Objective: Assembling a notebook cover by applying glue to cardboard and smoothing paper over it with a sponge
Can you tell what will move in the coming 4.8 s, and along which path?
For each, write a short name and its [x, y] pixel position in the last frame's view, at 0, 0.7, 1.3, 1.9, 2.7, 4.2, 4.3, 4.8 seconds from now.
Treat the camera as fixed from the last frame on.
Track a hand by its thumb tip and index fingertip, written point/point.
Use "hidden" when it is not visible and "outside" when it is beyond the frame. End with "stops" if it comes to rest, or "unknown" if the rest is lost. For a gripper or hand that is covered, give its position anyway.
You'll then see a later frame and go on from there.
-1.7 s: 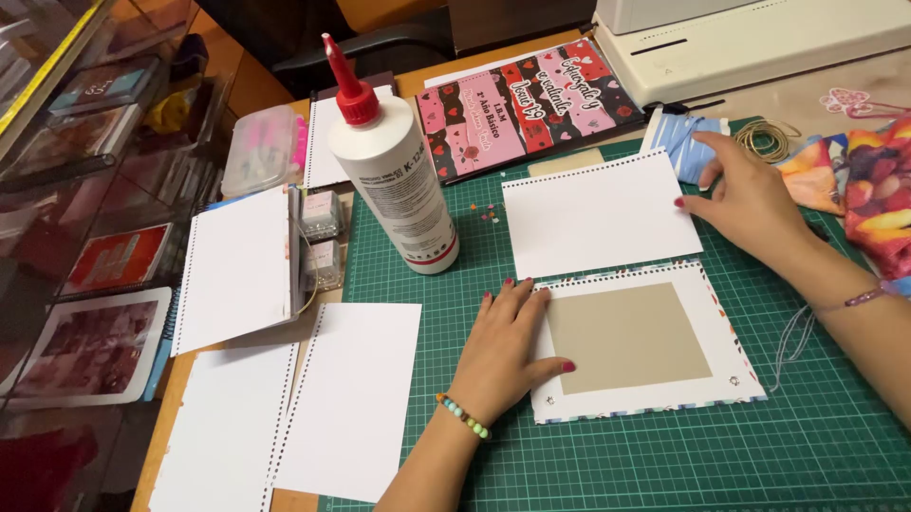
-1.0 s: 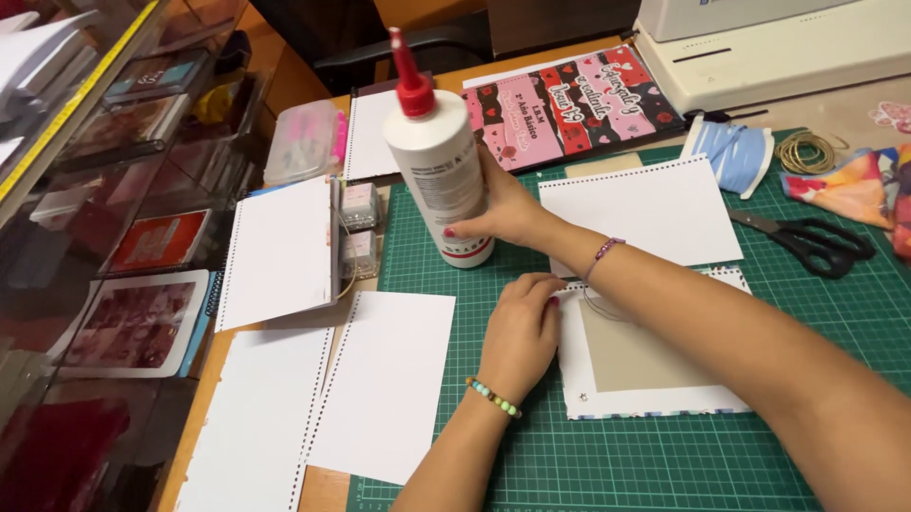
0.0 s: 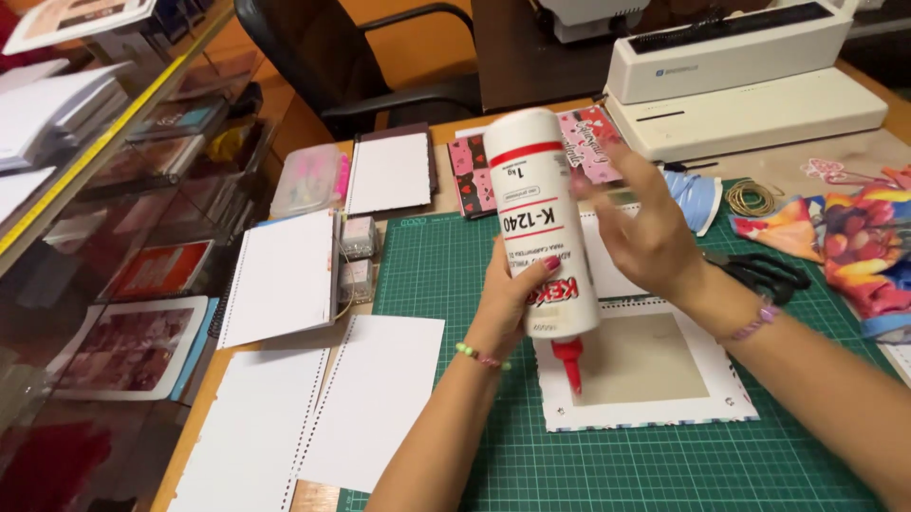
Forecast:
large white glue bottle with red nozzle: [542, 235] [618, 156] [609, 164] [611, 174] [588, 154] [598, 171] [595, 169] [586, 168]
left hand: [556, 259]/[534, 237] [618, 251]/[543, 169] [614, 252]/[542, 160] [625, 254]/[556, 189] [607, 243]/[539, 175] [629, 385]/[627, 344] [627, 384]/[627, 343] [624, 374]/[628, 342]
right hand: [591, 200]/[600, 146] [577, 218]/[593, 138] [568, 214]/[588, 149] [574, 173]/[606, 127] [541, 204]/[583, 142] [567, 185]/[595, 158] [564, 185]/[593, 155] [553, 186]/[580, 158]

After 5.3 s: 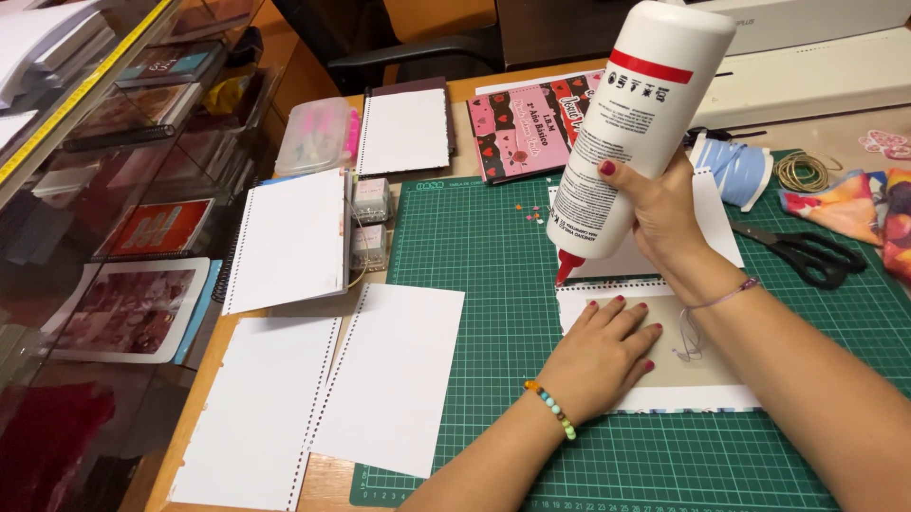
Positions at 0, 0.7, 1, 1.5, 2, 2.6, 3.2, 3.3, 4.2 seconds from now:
large white glue bottle with red nozzle: [631, 135] [625, 137] [629, 133] [639, 133] [660, 131] [687, 130] [716, 132] [722, 133] [776, 134]
right hand: [593, 156]/[624, 121] [584, 161]/[619, 122] [590, 158]/[624, 123] [597, 159]/[635, 122] [617, 158]/[657, 121] [644, 155]/[686, 120] [672, 154]/[714, 122] [677, 153]/[719, 121] [737, 159]/[771, 126]

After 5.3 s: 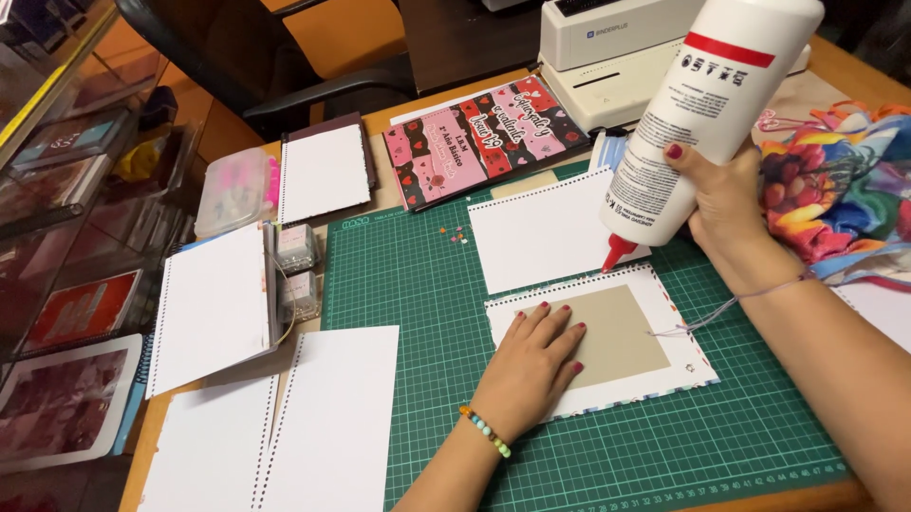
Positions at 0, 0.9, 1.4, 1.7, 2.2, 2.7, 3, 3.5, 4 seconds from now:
large white glue bottle with red nozzle: [697, 119] [742, 116] [759, 114] [757, 113] [635, 128] [535, 158] [525, 156] [512, 162] [544, 154]
right hand: [666, 147]/[692, 112] [709, 141]/[746, 110] [723, 142]/[762, 107] [721, 146]/[762, 105] [602, 165]/[632, 127] [503, 179]/[535, 143] [490, 183]/[525, 141] [477, 188]/[510, 141] [509, 182]/[543, 137]

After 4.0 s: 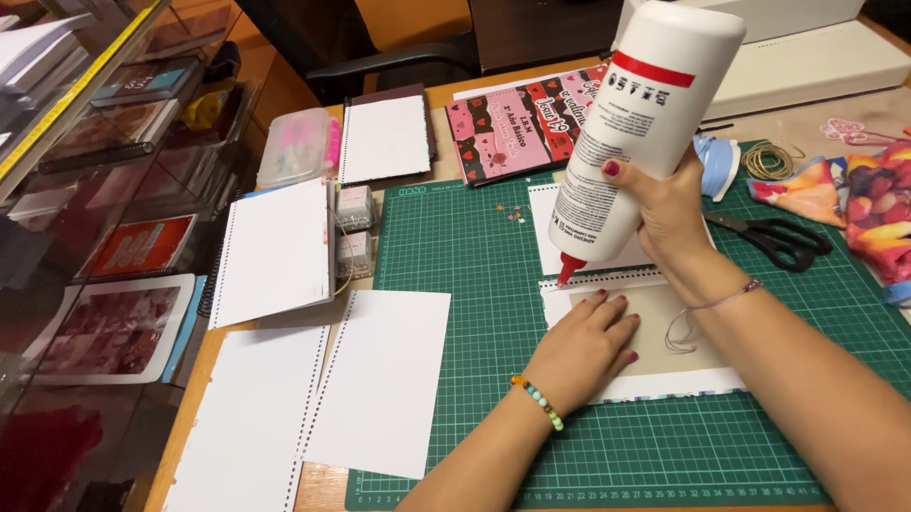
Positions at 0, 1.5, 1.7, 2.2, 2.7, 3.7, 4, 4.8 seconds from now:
large white glue bottle with red nozzle: [635, 135] [679, 138] [694, 135] [754, 135] [828, 135] outside outside outside
left hand: [635, 351]/[636, 317] [648, 227]/[615, 180] [663, 225]/[628, 178] [710, 227]/[678, 180] [770, 226]/[735, 179] [831, 234]/[797, 178] [839, 242]/[802, 187] [870, 269]/[818, 226]
right hand: [595, 159]/[635, 118] [636, 161]/[686, 112] [651, 162]/[696, 114] [701, 160]/[759, 113] [766, 157]/[824, 115] [851, 162]/outside [855, 169]/outside [888, 201]/outside

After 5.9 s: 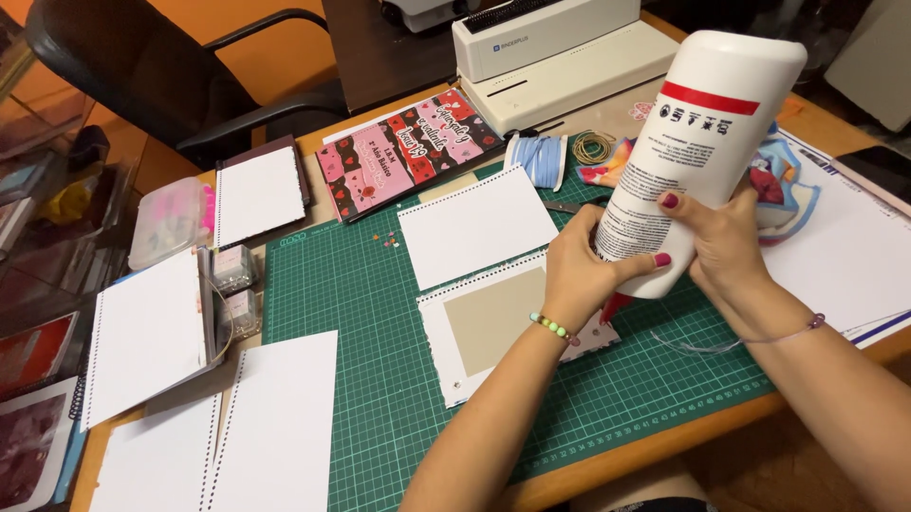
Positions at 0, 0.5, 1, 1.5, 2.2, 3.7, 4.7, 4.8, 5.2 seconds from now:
large white glue bottle with red nozzle: [688, 166] [688, 177] [654, 179] [658, 167] [590, 188] [489, 196] [493, 204] stops
left hand: [660, 260]/[619, 237] [662, 271]/[617, 248] [636, 269]/[594, 245] [639, 260]/[598, 228] [595, 294]/[558, 239] [457, 283]/[440, 223] [465, 291]/[449, 238] [466, 293]/[450, 241] [469, 294]/[452, 245]
right hand: [660, 194]/[683, 157] [660, 206]/[687, 160] [631, 205]/[651, 166] [635, 199]/[656, 152] [551, 233]/[594, 155] [439, 238]/[479, 191] stops

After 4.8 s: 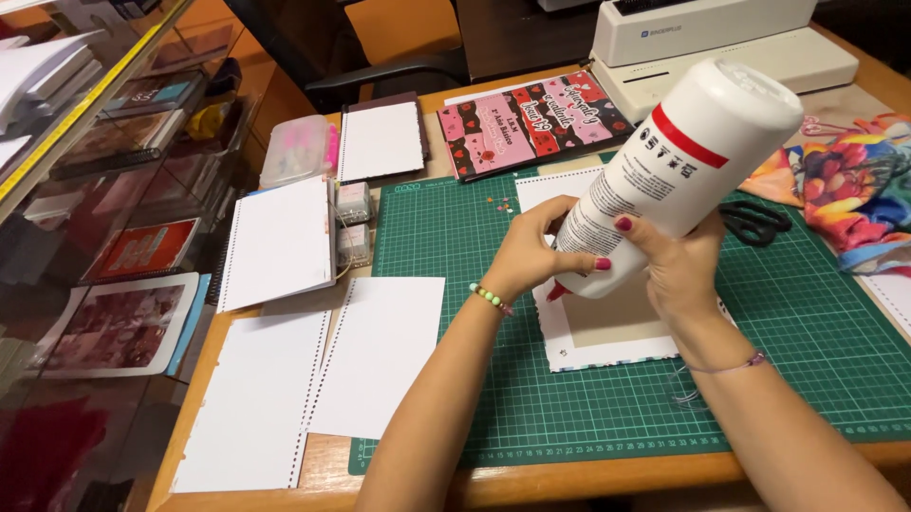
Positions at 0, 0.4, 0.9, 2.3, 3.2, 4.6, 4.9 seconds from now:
large white glue bottle with red nozzle: [660, 181] [666, 184] [673, 194] [694, 211] [714, 196] [806, 207] [841, 203]
left hand: [604, 267]/[594, 213] [611, 268]/[598, 218] [617, 279]/[599, 232] [645, 297]/[619, 258] [653, 291]/[625, 246] [742, 295]/[710, 251] [773, 292]/[733, 253]
right hand: [602, 210]/[655, 169] [609, 206]/[659, 170] [614, 215]/[662, 179] [658, 238]/[683, 197] [672, 229]/[700, 181] [763, 233]/[799, 188] [794, 231]/[822, 193]

